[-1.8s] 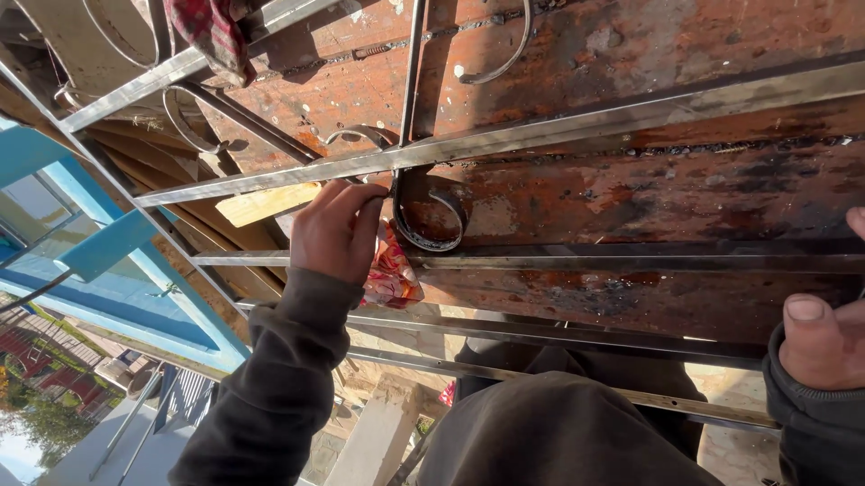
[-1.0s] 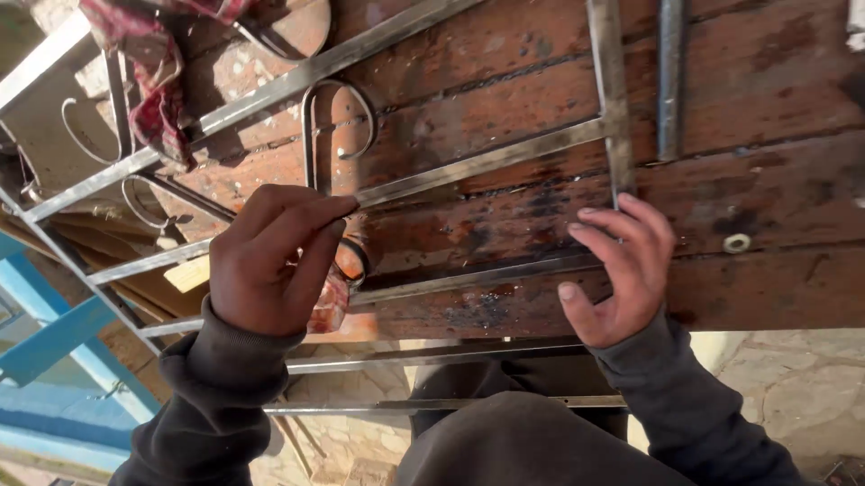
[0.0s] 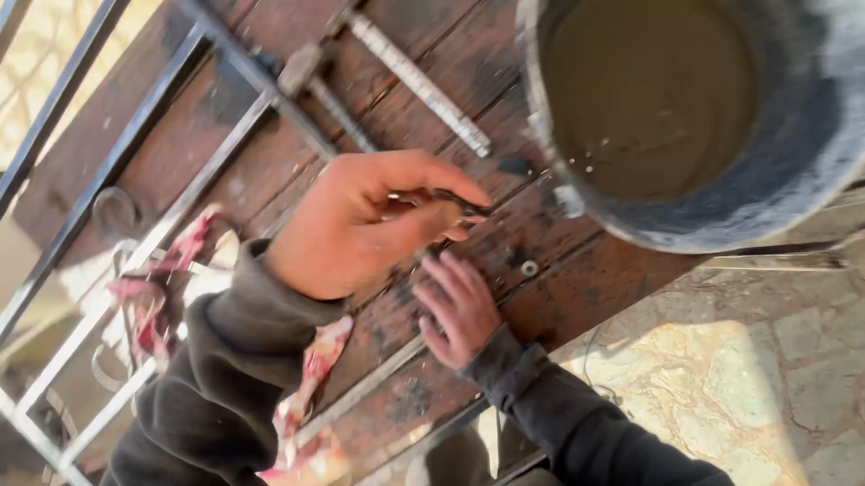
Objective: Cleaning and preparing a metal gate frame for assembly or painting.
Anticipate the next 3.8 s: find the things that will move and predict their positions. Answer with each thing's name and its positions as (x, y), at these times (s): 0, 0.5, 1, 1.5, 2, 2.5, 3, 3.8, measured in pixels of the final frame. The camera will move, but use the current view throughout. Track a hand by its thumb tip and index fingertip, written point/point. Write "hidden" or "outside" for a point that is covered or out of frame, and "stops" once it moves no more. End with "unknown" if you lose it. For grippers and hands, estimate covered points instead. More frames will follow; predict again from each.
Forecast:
small dark sandpaper piece: (462, 204) (247, 361) (265, 339) (272, 357) (285, 352) (282, 357) (284, 359) (282, 352)
left hand: (443, 214)/(467, 200) (243, 366)/(243, 358) (260, 349)/(266, 344) (271, 363)/(279, 355) (278, 356)/(287, 351) (276, 358)/(286, 350) stops
right hand: (421, 321)/(417, 289) (404, 250)/(399, 204) (417, 243)/(404, 197) (414, 253)/(401, 204) (406, 265)/(398, 211) (404, 267)/(398, 211) (400, 272)/(396, 213) (433, 264)/(413, 215)

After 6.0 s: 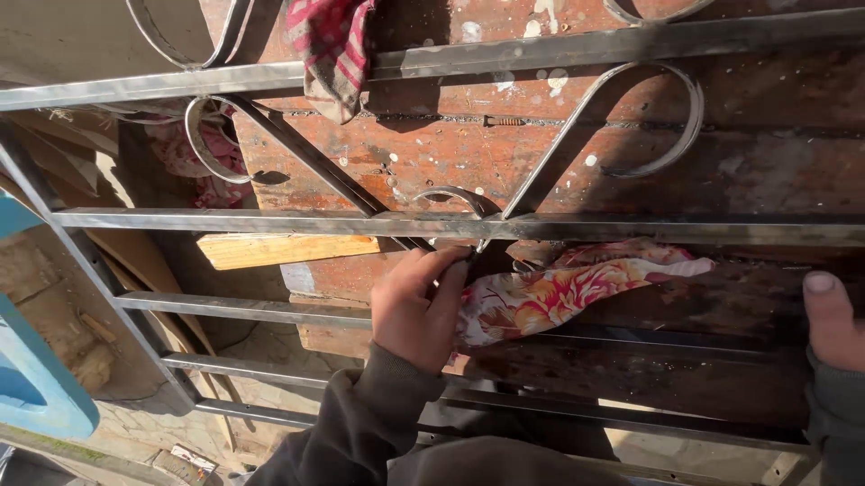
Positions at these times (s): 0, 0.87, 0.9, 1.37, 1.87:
small dark sandpaper piece: (468, 254) (483, 248) (472, 246) (489, 242) (499, 239)
left hand: (460, 277)/(465, 255) (462, 273)/(483, 244) (453, 269)/(476, 241) (458, 275)/(484, 240) (479, 264)/(501, 240)
right hand: (794, 297)/(795, 263) (742, 323)/(759, 289) (746, 320)/(766, 290) (718, 323)/(726, 309) (701, 329)/(688, 295)

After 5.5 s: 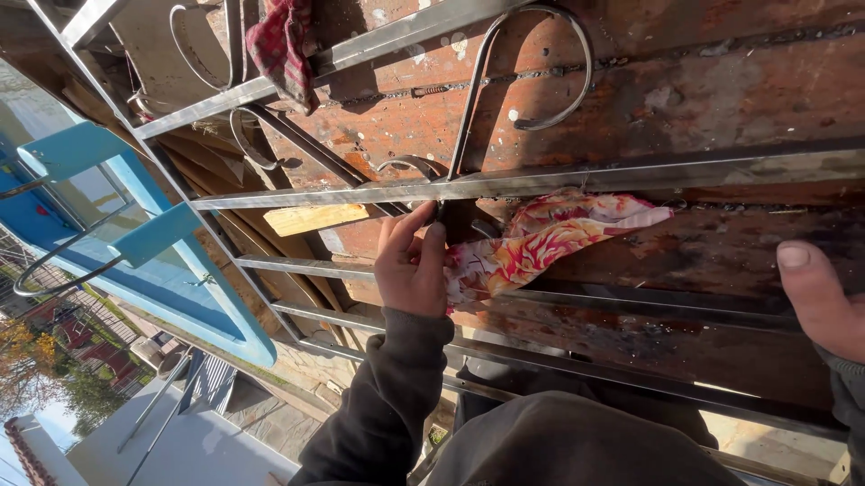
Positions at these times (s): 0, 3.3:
left hand: (429, 227)/(427, 203) (369, 215)/(381, 206)
right hand: (778, 262)/(769, 223) outside

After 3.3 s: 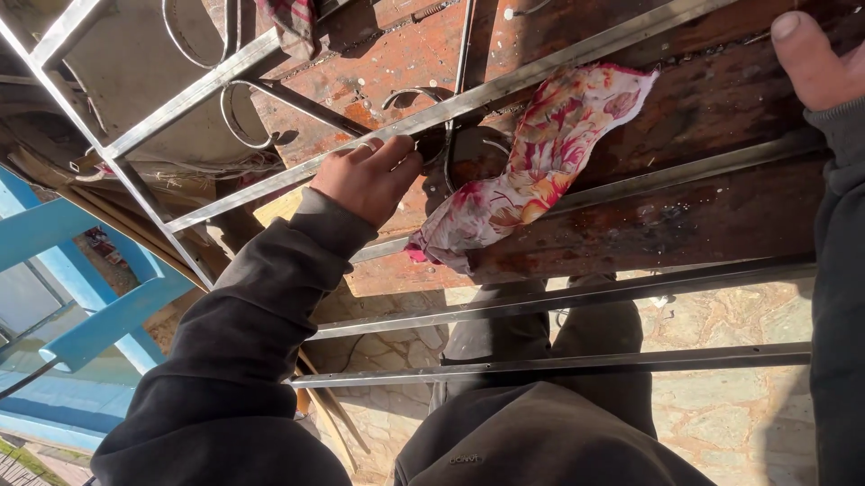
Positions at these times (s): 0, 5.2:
left hand: (399, 172)/(410, 160) (370, 204)/(378, 187)

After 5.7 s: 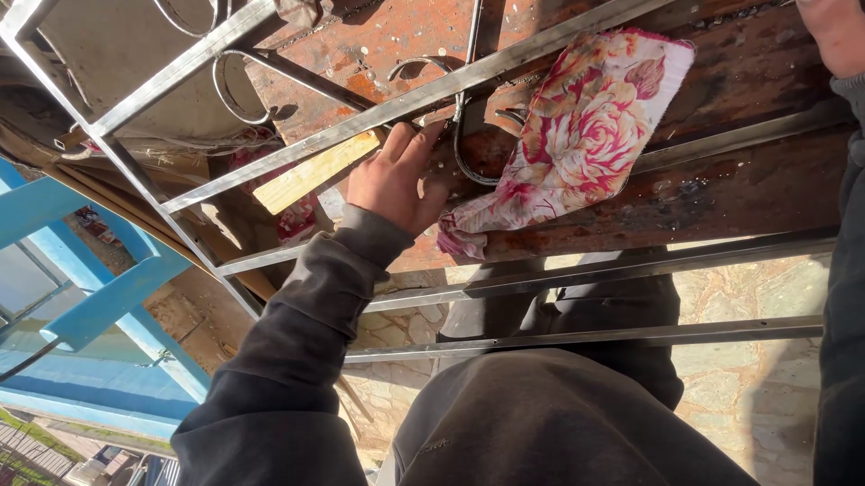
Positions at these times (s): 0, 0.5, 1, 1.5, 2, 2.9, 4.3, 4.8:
small dark sandpaper piece: hidden (453, 131) (326, 247) (362, 266) (359, 260) (363, 258) (342, 262) (338, 265)
pink and white floral rag: (578, 135) (578, 135) (543, 125) (386, 219) (437, 126) (409, 93) outside outside
left hand: (438, 177)/(434, 115) (453, 150)/(448, 126) (331, 259)/(324, 245) (363, 271)/(351, 265) (363, 265)/(349, 259) (365, 263)/(352, 258) (342, 271)/(340, 261) (340, 269)/(332, 261)

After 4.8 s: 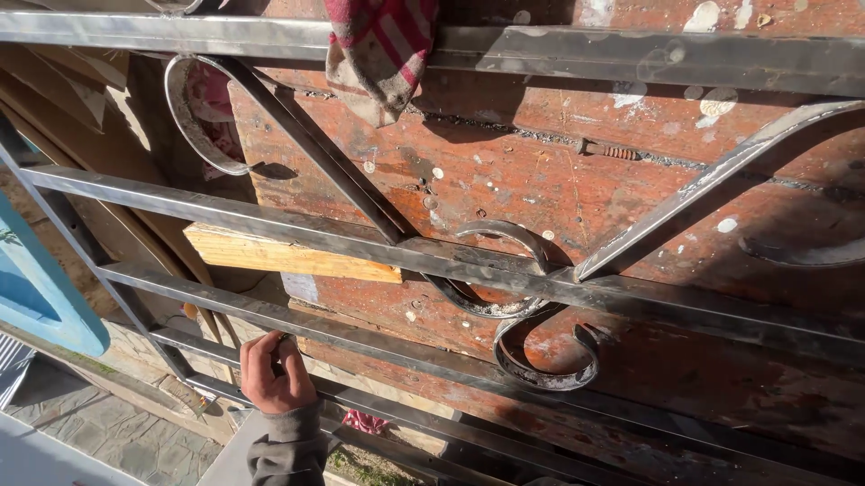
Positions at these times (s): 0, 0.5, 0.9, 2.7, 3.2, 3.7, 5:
small dark sandpaper piece: (284, 339) (292, 338) (310, 342) hidden (343, 347) (312, 345) (314, 348)
left hand: (284, 344)/(279, 333) (289, 349)/(289, 336) (304, 348)/(304, 339) unknown

